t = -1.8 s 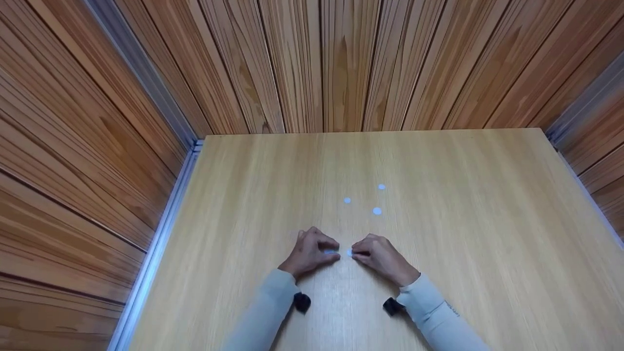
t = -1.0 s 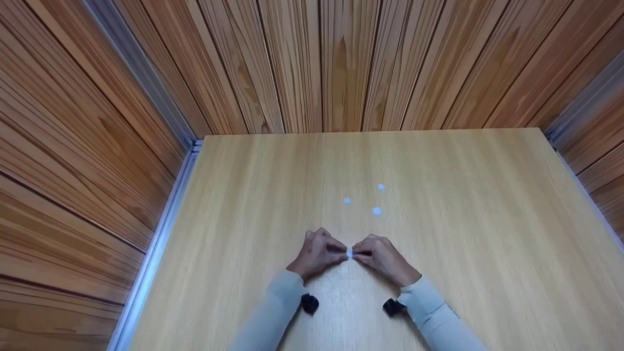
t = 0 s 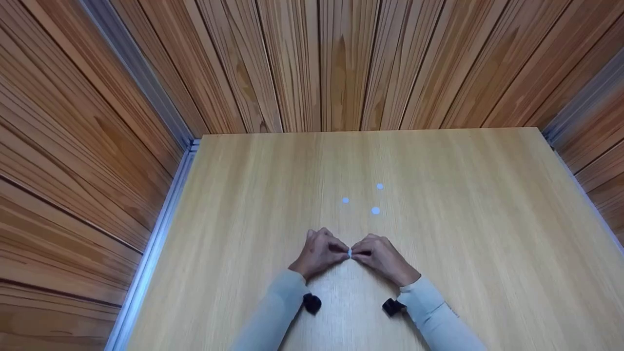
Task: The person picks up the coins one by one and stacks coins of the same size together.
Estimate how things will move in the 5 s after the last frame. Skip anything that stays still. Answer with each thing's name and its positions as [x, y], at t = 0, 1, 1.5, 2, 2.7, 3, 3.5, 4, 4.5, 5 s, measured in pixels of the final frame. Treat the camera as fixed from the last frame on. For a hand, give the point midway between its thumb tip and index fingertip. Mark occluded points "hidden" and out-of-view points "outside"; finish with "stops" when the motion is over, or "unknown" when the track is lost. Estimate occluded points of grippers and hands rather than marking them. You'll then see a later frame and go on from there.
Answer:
medium silver coin: [375, 211] [375, 211] [375, 211] [375, 211] [374, 211] [374, 213] [374, 215] [376, 218] [373, 225] [367, 233]
right hand: [355, 255] [366, 239] [379, 221] [379, 212] [379, 211] [378, 213] [376, 216] [379, 219] [378, 225] [371, 234]

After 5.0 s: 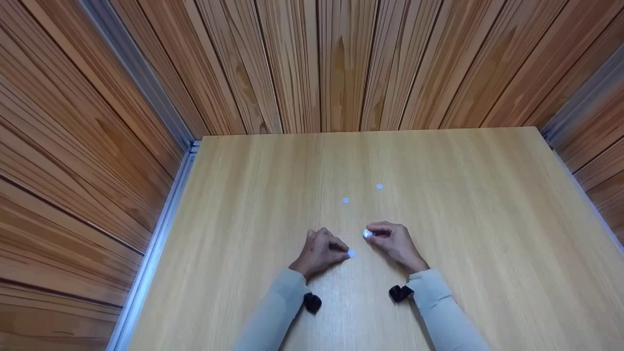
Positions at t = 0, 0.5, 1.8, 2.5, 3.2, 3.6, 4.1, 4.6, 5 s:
medium silver coin: [368, 233] [362, 242] [353, 253] stops
right hand: [371, 233] [367, 244] [360, 253] [357, 254] stops

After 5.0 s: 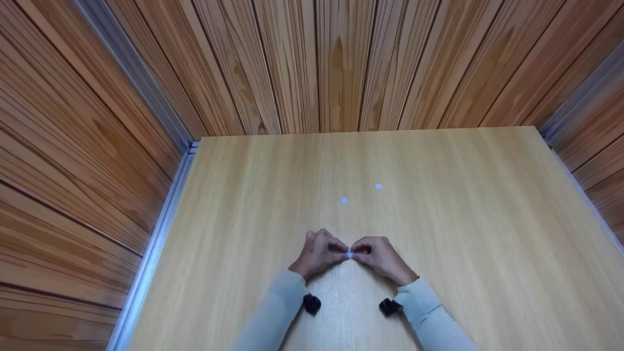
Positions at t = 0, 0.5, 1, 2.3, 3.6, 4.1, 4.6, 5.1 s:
right hand: [353, 255] [355, 255] [355, 256] [361, 232] [354, 209] [351, 204] stops

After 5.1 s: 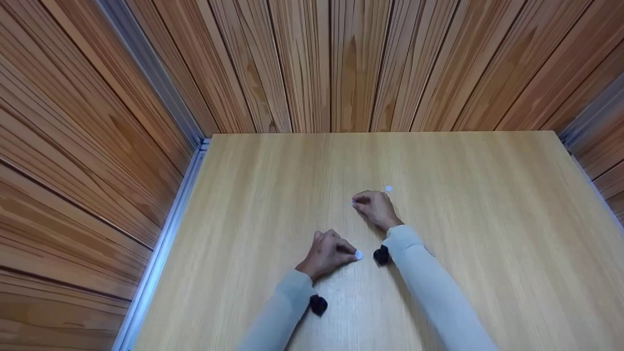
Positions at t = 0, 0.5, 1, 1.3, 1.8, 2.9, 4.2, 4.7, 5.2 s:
small silver coin: [354, 204] [354, 205] [355, 206] [355, 207] [357, 208] [362, 209] [378, 221] [381, 232] [383, 239]
right hand: [358, 202] [358, 204] [359, 205] [359, 207] [358, 208] [364, 208] [382, 220] [386, 231] [388, 239]

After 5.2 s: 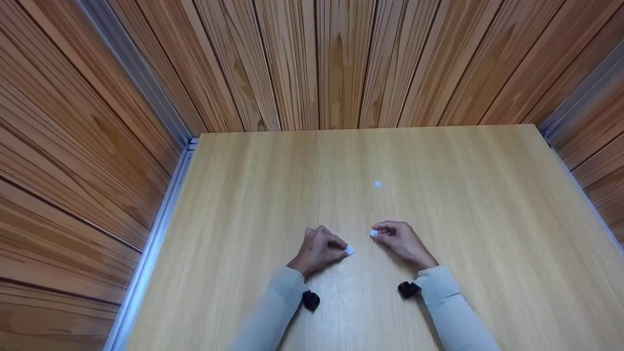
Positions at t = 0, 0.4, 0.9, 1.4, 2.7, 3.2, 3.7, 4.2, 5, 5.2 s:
small silver coin: [373, 233] [375, 238] [374, 244] [371, 248] stops
left hand: [353, 251] [352, 251] [352, 250] [353, 251] [352, 250] [352, 250] [353, 250] [360, 248] [372, 248] [373, 248]
right hand: [378, 233] [379, 237] [378, 244] [374, 248] [377, 251] stops

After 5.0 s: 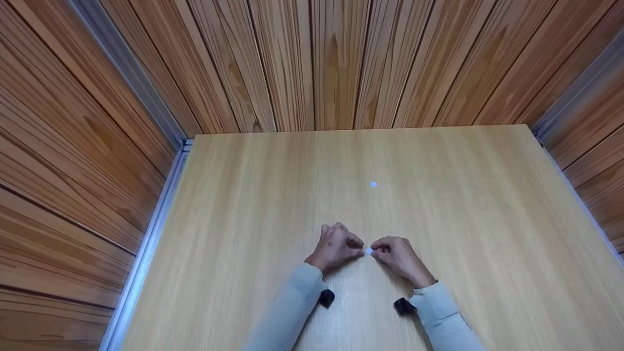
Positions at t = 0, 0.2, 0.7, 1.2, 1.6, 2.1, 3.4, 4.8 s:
right hand: [376, 251] [376, 252] [376, 252] [376, 252] [380, 248] [386, 233] [381, 191] [378, 186]

